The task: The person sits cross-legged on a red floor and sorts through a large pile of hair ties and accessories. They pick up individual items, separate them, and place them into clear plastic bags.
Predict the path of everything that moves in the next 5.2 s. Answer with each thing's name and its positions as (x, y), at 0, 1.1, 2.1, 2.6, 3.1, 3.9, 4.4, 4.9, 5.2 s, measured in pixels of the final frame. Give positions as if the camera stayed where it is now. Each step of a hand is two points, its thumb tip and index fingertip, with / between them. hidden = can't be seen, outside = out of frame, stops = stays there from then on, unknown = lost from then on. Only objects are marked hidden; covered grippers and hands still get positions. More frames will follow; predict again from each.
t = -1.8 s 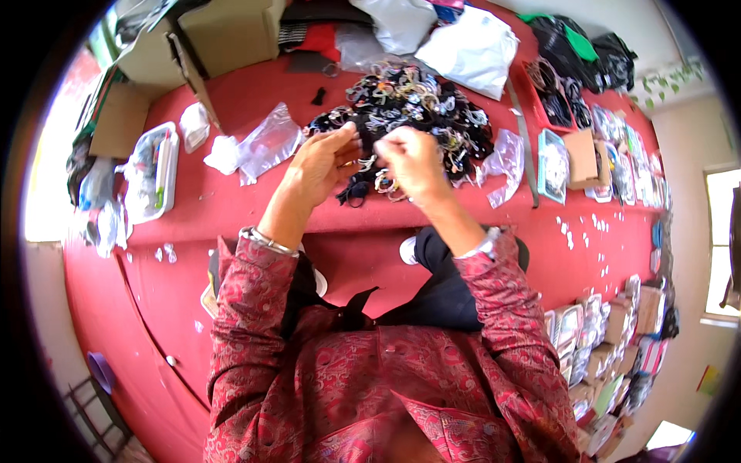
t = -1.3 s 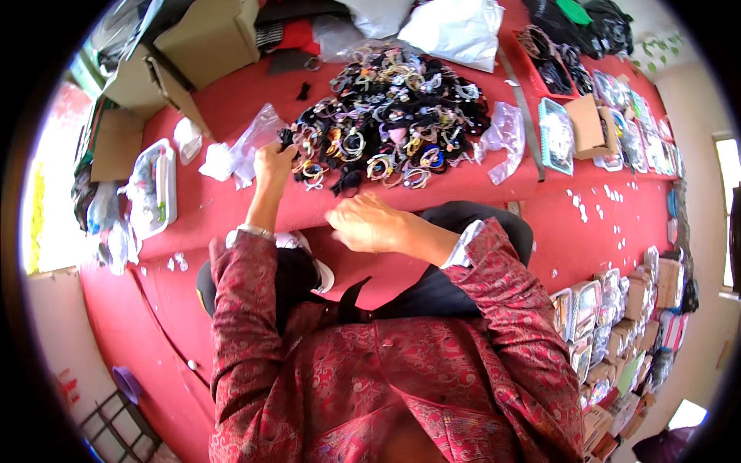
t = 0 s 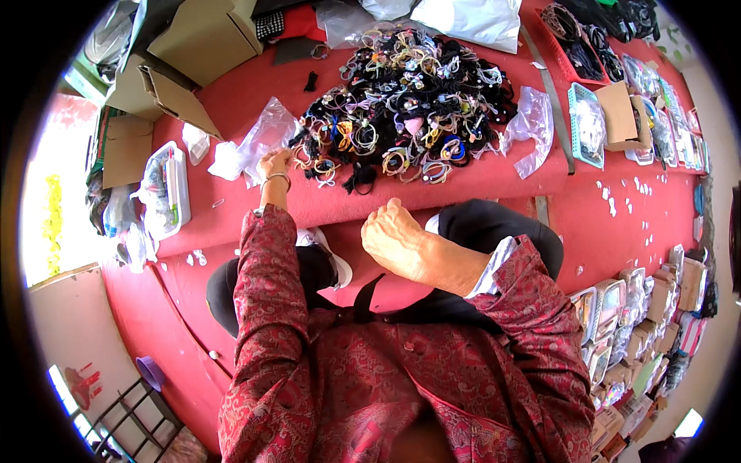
bundle of black hair ties: (296, 140) (303, 136) (296, 148) (294, 145) (289, 169) (290, 180) stops
bundle of black hair ties: hidden hidden hidden hidden hidden (303, 143) (302, 137) (355, 118) (368, 122)
left hand: (285, 145)/(282, 148) (300, 143)/(307, 142) (294, 158)/(297, 161) (301, 155)/(303, 148) (288, 177)/(287, 172) (354, 160)/(331, 156) (294, 141)/(290, 145) (347, 122)/(359, 116) (361, 131)/(376, 126)
right hand: (380, 240)/(382, 231) (384, 243)/(387, 235) (386, 240)/(389, 234) (386, 238)/(390, 232) (389, 239)/(392, 234) (387, 245)/(390, 238) (382, 241)/(388, 237) (388, 104)/(381, 104) (385, 98)/(377, 104)

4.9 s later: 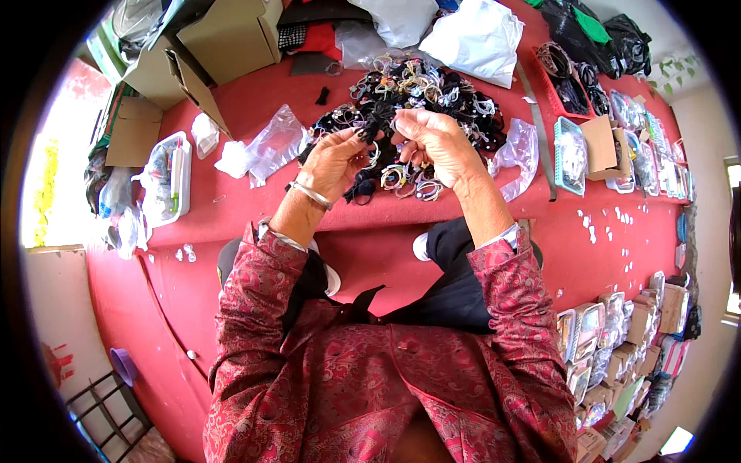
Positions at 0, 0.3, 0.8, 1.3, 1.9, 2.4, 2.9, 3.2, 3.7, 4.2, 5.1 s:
bundle of black hair ties: (374, 127) (386, 131) (379, 125) (382, 129) (381, 132) (378, 131) (377, 131) (383, 146) (357, 159) (351, 158) (356, 165)
left hand: (363, 132)/(373, 128) (375, 140)/(387, 138) (370, 135)/(370, 134) (376, 139)/(378, 127) (371, 141)/(374, 128) (366, 139)/(375, 129) (370, 140)/(378, 129) (379, 152)/(385, 153) (345, 142)/(358, 148) (331, 144)/(342, 136) (344, 151)/(359, 154)
right hand: (401, 119)/(393, 120) (400, 114)/(392, 119) (396, 123)/(391, 120) (403, 118)/(401, 115) (401, 129)/(397, 117) (411, 117)/(410, 114) (399, 129)/(400, 133) (399, 134)/(400, 134) (354, 172)/(379, 155) (352, 174)/(368, 168) (362, 161)/(369, 170)

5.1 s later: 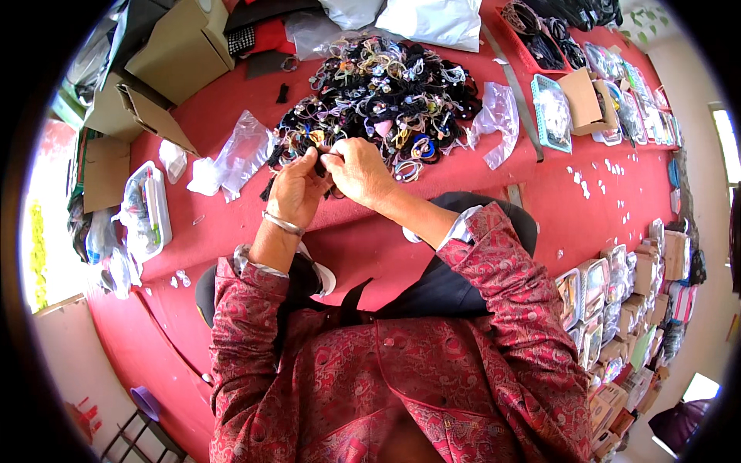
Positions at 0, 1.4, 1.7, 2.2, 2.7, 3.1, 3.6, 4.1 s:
bundle of black hair ties: (320, 163) (319, 174) (333, 160) (342, 158) (340, 152) (349, 160) (346, 192) (275, 159)
left hand: (307, 150)/(323, 149) (318, 172)/(331, 168) (329, 171)/(351, 159) (334, 169)/(354, 156) (339, 166)/(348, 155) (349, 169)/(362, 169) (333, 174)/(359, 178) (290, 169)/(286, 181)
right hand: (326, 156)/(337, 164) (380, 102)/(378, 112) (366, 118)/(366, 126) (353, 143)/(357, 145) (354, 140)/(355, 139) (349, 140)/(355, 141) (341, 164)/(346, 168) (352, 228)/(361, 217)

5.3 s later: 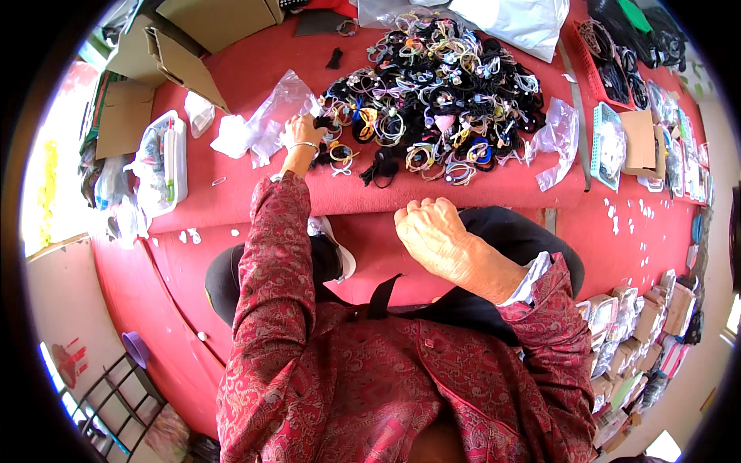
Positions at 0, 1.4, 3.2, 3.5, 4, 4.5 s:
bundle of black hair ties: (323, 123) (311, 127) (304, 132) stops
left hand: (321, 129)/(311, 123) (312, 133)/(304, 134) (301, 129)/(297, 129) (307, 140)/(295, 134) (305, 128)/(289, 131) (311, 134)/(299, 133)

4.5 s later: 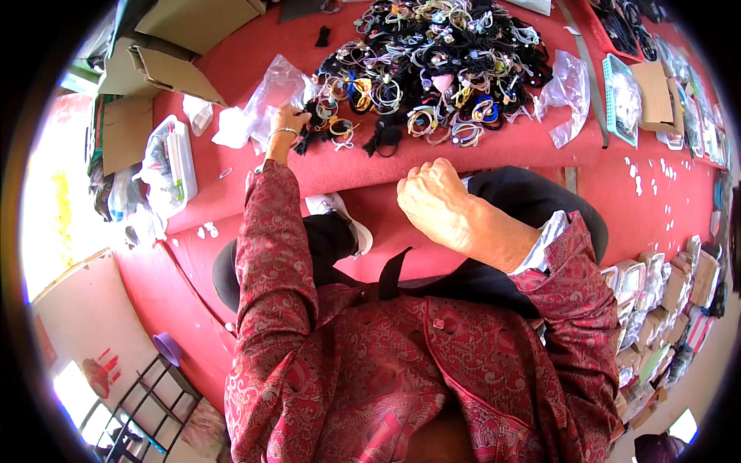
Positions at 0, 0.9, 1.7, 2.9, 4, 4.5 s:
bundle of black hair ties: (303, 142) (303, 142) (302, 139) (269, 105) (262, 107) hidden
bundle of black hair ties: (304, 117) (289, 128) (294, 128) (276, 95) (294, 67) hidden
left hand: (309, 115)/(297, 116) (287, 115)/(286, 113) (307, 135)/(287, 135) (255, 101)/(281, 76) (281, 50)/(315, 35) (308, 88)/(305, 84)
right hand: (421, 201)/(425, 199) (420, 206)/(422, 202) (422, 208)/(428, 205) (417, 206)/(421, 203) (394, 47)/(401, 54) (411, 42)/(410, 41)

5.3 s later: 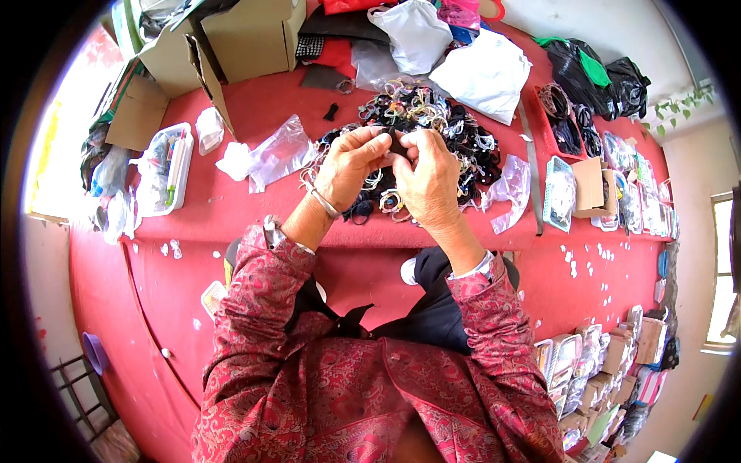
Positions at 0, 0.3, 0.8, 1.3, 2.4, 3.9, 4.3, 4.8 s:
left hand: (386, 139)/(395, 139) (372, 132)/(387, 136) (373, 139)/(383, 139) (374, 139)/(382, 141) (385, 145)/(390, 148) stops
right hand: (399, 155)/(410, 144) (397, 154)/(407, 148) (394, 153)/(401, 150) (405, 143)/(402, 151) (415, 138)/(423, 135) (405, 150)/(409, 145) stops

